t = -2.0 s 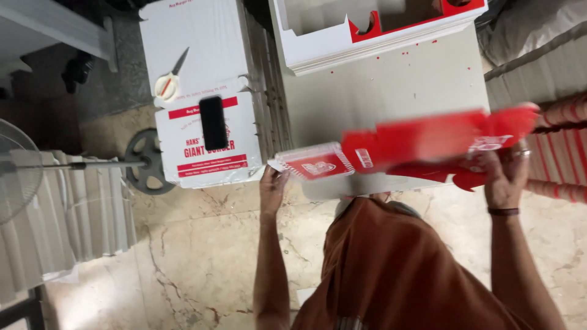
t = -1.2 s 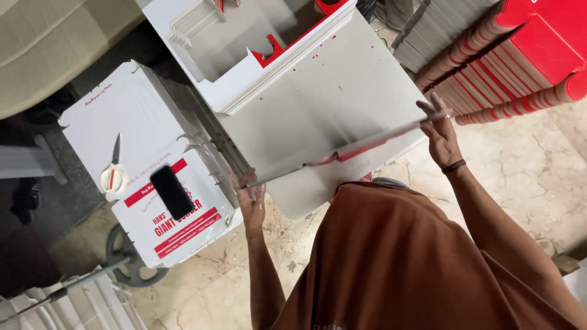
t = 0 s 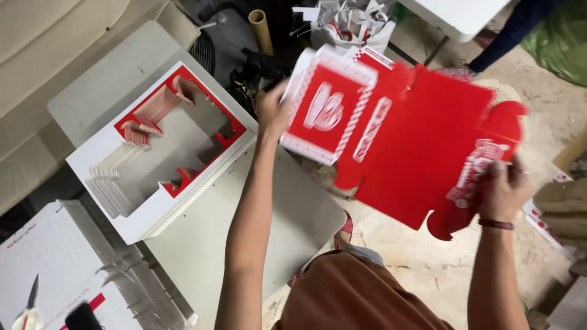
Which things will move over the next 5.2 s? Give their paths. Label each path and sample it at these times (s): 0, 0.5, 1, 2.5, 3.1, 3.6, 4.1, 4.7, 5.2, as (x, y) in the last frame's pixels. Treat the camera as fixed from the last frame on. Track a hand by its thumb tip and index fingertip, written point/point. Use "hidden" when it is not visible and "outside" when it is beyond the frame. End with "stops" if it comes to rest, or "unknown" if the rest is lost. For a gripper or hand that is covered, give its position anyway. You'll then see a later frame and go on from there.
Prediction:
red die-cut box blanks bunch: (404, 142) (415, 124) (403, 115) hidden hidden hidden hidden hidden hidden
left hand: (294, 92)/(298, 85) (324, 109)/(332, 68) (335, 107)/(340, 74) unknown
right hand: (495, 166)/(495, 154) (474, 152)/(483, 149) (468, 140)/(479, 142) outside outside outside outside outside outside

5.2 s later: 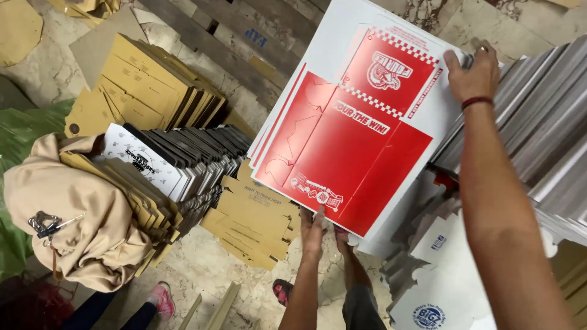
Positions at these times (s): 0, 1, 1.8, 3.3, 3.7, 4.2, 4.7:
red and white printed sheets bunch: (358, 128) (359, 120) (353, 128) (313, 199) (277, 285) outside outside
red and white printed sheets bunch: (354, 128) (360, 122) (356, 130) (318, 197) (287, 275) outside outside
left hand: (322, 205)/(304, 203) (324, 196)/(324, 201) (300, 195)/(306, 200) (269, 248)/(278, 242) outside/(239, 318) outside outside
right hand: (450, 53)/(478, 41) (418, 37)/(451, 26) (414, 44)/(446, 55) (342, 145)/(376, 116) (325, 245)/(354, 218) outside outside

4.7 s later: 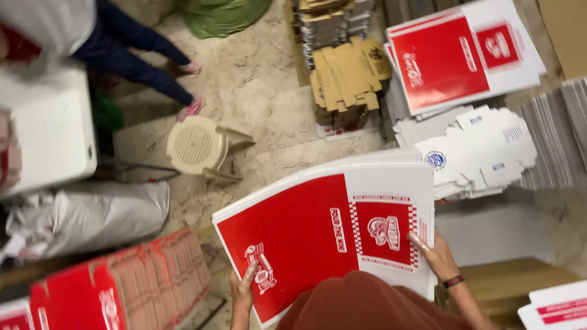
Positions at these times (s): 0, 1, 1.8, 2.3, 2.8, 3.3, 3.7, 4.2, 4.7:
red and white printed sheets bunch: (330, 234) outside outside outside outside outside outside outside outside
red and white printed sheets bunch: (330, 232) outside outside outside outside outside outside outside outside
left hand: (254, 261)/(252, 254) outside outside outside outside outside outside outside outside
right hand: (409, 233)/(413, 223) outside outside outside outside outside outside outside outside

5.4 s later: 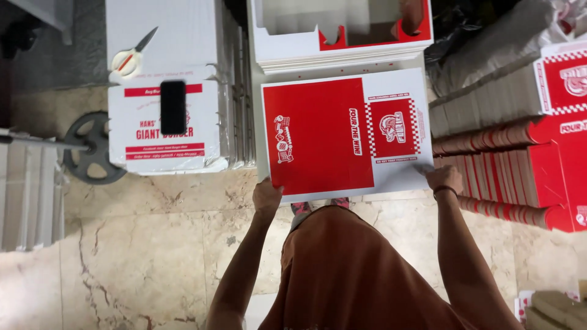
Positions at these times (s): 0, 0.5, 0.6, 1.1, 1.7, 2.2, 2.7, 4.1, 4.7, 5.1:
red and white printed sheets bunch: (347, 134) (344, 132) (344, 132) (352, 132) (353, 168) (370, 133) (370, 134) (343, 160) (352, 152) (353, 149)
left hand: (282, 186)/(276, 184) (280, 185)/(275, 183) (280, 185)/(275, 184) (276, 181)/(260, 174) (275, 218)/(271, 211) (219, 122)/(230, 129) (212, 154)/(243, 152) (384, 178)/(394, 146) (377, 173)/(387, 134) (384, 172)/(389, 130)
right hand: (431, 172)/(436, 174) (429, 169)/(441, 169) (425, 168)/(439, 165) (426, 175)/(420, 170) (438, 204)/(435, 194) (555, 99)/(513, 119) (541, 149)/(521, 149) (431, 168)/(425, 174) (393, 101)/(404, 116) (408, 88)/(423, 95)

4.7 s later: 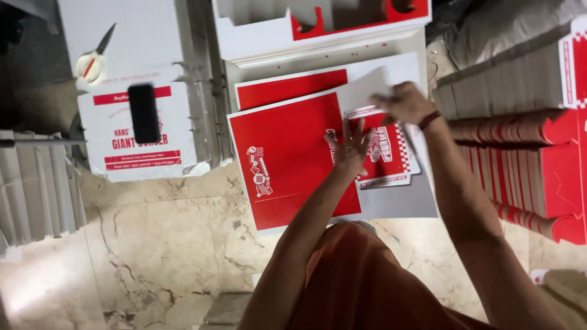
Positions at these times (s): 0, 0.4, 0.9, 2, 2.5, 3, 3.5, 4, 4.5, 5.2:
red and white printed sheets bunch: (330, 156) (334, 152) (330, 153) (325, 154) (324, 155) (320, 153) (320, 154) (324, 153) (333, 177) (308, 171)
left hand: (361, 175)/(372, 131) (368, 174)/(374, 128) (341, 201)/(361, 165) (284, 214)/(305, 185) (281, 213)/(307, 186) (276, 198)/(304, 185) (273, 198)/(301, 177) (294, 165)/(302, 147) (269, 188)/(259, 172) (375, 230)/(380, 232)
right hand: (371, 99)/(387, 115) (392, 81)/(412, 86) (365, 205)/(358, 213) (332, 185)/(345, 204) (283, 226)/(288, 222) (277, 220)/(283, 229) (259, 221)/(274, 227) (279, 217)/(285, 212) (351, 232)/(360, 238) (405, 133)/(413, 121)

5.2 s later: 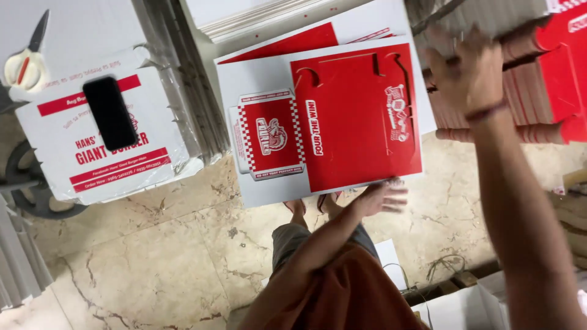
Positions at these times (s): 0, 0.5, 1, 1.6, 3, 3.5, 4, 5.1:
red and white printed sheets bunch: (323, 124) (318, 118) (323, 114) (330, 104) (328, 106) stops
left hand: (393, 178)/(398, 181) (394, 155)/(395, 120) (394, 135)/(400, 103) (389, 137)/(403, 107) (329, 161)/(331, 121) (333, 159)/(333, 115) (319, 146)/(327, 114) (275, 156)/(258, 135)
right hand: (425, 49)/(431, 34) (407, 141)/(406, 152) (410, 139)/(410, 156) (414, 123)/(413, 137) (353, 152)/(346, 158) (343, 160)/(343, 170) (337, 162)/(337, 174) (383, 160)/(390, 171)

